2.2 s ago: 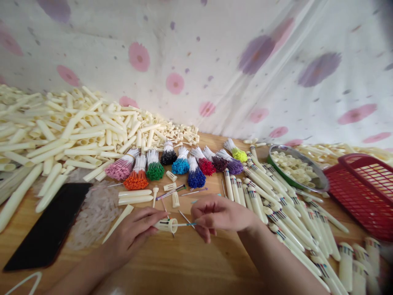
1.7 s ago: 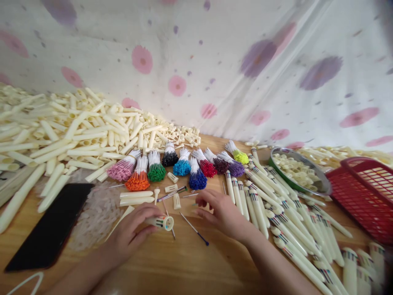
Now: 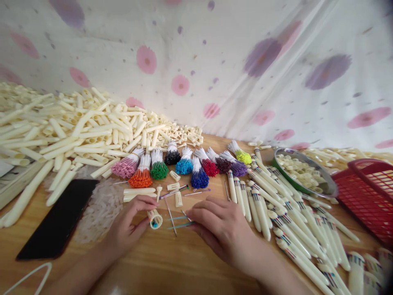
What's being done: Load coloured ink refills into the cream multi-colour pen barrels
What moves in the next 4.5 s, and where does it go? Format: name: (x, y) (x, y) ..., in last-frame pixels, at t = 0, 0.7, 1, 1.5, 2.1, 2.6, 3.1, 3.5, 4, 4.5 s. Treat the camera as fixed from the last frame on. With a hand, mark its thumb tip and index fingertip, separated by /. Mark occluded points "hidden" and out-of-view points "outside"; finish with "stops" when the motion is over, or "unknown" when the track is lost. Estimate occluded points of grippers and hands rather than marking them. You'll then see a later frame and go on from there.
cream multi-colour pen barrel: (154, 217) (157, 219) (157, 220) (156, 220) (159, 218) (164, 217) (161, 223) stops
teal tweezers: (183, 221) (173, 224) (175, 224) (171, 227) (173, 222) (180, 216) (184, 215) (171, 233) stops
left hand: (148, 213)/(154, 209) (148, 214)/(157, 211) (148, 214)/(157, 211) (148, 215)/(154, 213) (150, 216)/(159, 210) (155, 224)/(167, 208) (154, 222)/(162, 216) (152, 222)/(161, 221) (153, 219)/(159, 219) (151, 222)/(163, 217)
right hand: (194, 220)/(188, 220) (186, 223)/(189, 236) (186, 221)/(191, 236) (183, 226)/(190, 240) (188, 220)/(194, 236) (188, 216)/(188, 220) (197, 216)/(196, 221) (185, 235)/(192, 246) (184, 238)/(189, 244) (182, 237)/(187, 243)

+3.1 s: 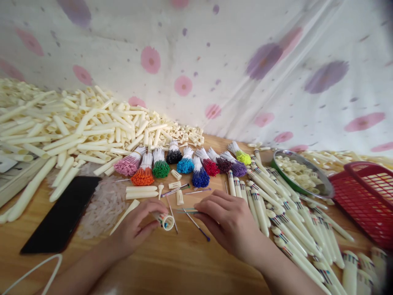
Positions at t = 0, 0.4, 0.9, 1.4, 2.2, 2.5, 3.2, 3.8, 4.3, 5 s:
cream multi-colour pen barrel: (163, 220) (162, 223) (162, 222) (164, 221) (161, 216) (155, 207) (159, 204) (165, 201) (165, 216) (168, 219)
teal tweezers: (189, 211) (177, 226) (176, 226) (176, 224) (187, 210) (204, 206) (211, 200) stops
dark blue ink refill: hidden hidden hidden hidden hidden hidden hidden (201, 190) (200, 213) (189, 218)
left hand: (156, 218)/(165, 213) (155, 218)/(164, 217) (155, 216)/(162, 216) (154, 219)/(166, 213) (154, 214)/(162, 209) (149, 209)/(152, 205) (154, 207)/(153, 203) (157, 209)/(164, 196) (160, 220)/(166, 211) (165, 222)/(171, 215)
right hand: (200, 212)/(198, 217) (189, 230)/(195, 241) (187, 233)/(192, 239) (185, 232)/(190, 238) (195, 213)/(199, 220) (207, 209)/(208, 207) (205, 169)/(205, 174) (220, 203)/(218, 209) (218, 211)/(228, 217) (199, 217)/(208, 223)

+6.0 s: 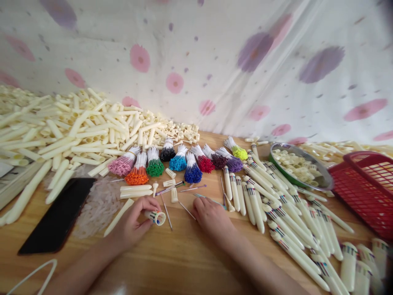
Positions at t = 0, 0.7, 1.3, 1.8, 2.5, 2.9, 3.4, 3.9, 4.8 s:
cream multi-colour pen barrel: (155, 217) (155, 214) (155, 214) (156, 214) (164, 216) (157, 210) (157, 209) (156, 210) (160, 210)
teal tweezers: (209, 200) (206, 196) (187, 225) (186, 226) (182, 220) (197, 203) (218, 214) stops
left hand: (152, 214)/(155, 212) (148, 212)/(154, 210) (149, 211)/(153, 210) (150, 211)/(153, 210) (158, 217)/(166, 207) (157, 211)/(159, 205) (157, 213)/(156, 207) (156, 212)/(157, 207) (158, 213)/(160, 207)
right hand: (192, 211)/(194, 212) (208, 201)/(207, 200) (185, 222)/(187, 228) (184, 223)/(185, 228) (187, 217)/(190, 227) (199, 204)/(202, 207) (207, 162)/(212, 163) (207, 159)/(209, 166) (200, 207)/(210, 219)

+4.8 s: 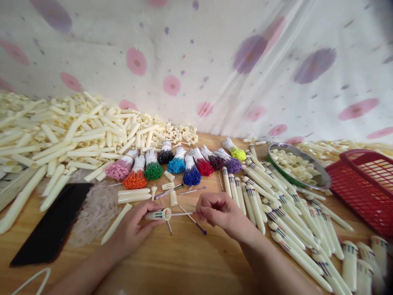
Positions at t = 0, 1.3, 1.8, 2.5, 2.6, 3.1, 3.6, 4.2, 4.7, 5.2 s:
cream multi-colour pen barrel: (160, 215) (162, 217) (160, 218) (160, 220) (160, 221) (160, 218) (159, 219) (163, 223) (159, 215) (158, 213)
red ink refill: (184, 214) (178, 218) (173, 218) hidden hidden hidden hidden hidden hidden hidden
left hand: (157, 217)/(159, 211) (159, 219)/(161, 212) (159, 220)/(162, 213) (158, 223)/(163, 216) (158, 223)/(164, 216) (158, 221)/(162, 212) (157, 219)/(162, 212) (157, 222)/(164, 217) (157, 216)/(161, 211) (158, 215)/(158, 210)
right hand: (200, 210)/(211, 223) (189, 216)/(195, 228) (175, 217)/(182, 227) (181, 225)/(168, 223) (180, 225)/(169, 224) (174, 221)/(164, 222) (172, 223)/(163, 224) (175, 233)/(170, 236) (178, 220)/(171, 217) (222, 156)/(224, 155)

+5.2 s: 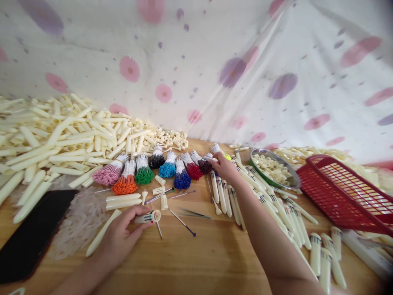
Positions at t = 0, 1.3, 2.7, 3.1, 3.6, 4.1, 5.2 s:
cream multi-colour pen barrel: (149, 217) (149, 219) (151, 219) (151, 220) (148, 229) (148, 227) (146, 237)
teal tweezers: (196, 214) (196, 214) (196, 214) (196, 214) (196, 214) (196, 214) (170, 220)
purple ink refill: hidden (215, 161) (163, 213) hidden hidden hidden hidden
left hand: (149, 220)/(149, 214) (149, 221)/(150, 217) (150, 224)/(154, 213) (150, 226)/(154, 215) (145, 228)/(151, 222) (143, 224)/(149, 219) (145, 230)/(156, 239)
right hand: (211, 160)/(212, 159) (218, 159)/(214, 162) (168, 213)/(169, 215) (176, 211)/(170, 212) (175, 218)/(170, 218) (194, 211)/(195, 206) (186, 219)/(180, 221)

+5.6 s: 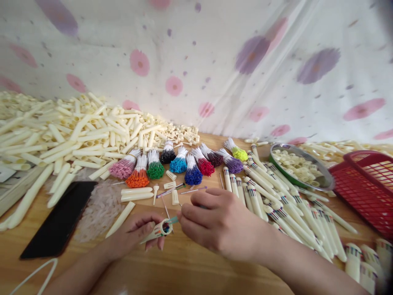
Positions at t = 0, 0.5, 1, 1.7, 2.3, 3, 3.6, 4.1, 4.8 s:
cream multi-colour pen barrel: (159, 231) (161, 230) (163, 219) (163, 226) (162, 227) (162, 227) (162, 226) (159, 218) (159, 214)
teal tweezers: (174, 220) (173, 220) (177, 217) (176, 225) (172, 226) (172, 227) (172, 227) (206, 200) (212, 210)
left hand: (156, 224)/(167, 232) (157, 229)/(168, 230) (160, 224)/(164, 213) (162, 230)/(162, 221) (160, 231)/(161, 223) (160, 231)/(161, 224) (160, 230)/(162, 223) (158, 222)/(156, 215) (158, 219)/(155, 212)
right hand: (184, 225)/(193, 229) (184, 227)/(194, 232) (188, 214)/(188, 222) (186, 227)/(190, 229) (185, 226)/(187, 230) (184, 229)/(188, 233) (182, 230)/(188, 235) (206, 201)/(208, 201) (235, 157)/(238, 159)

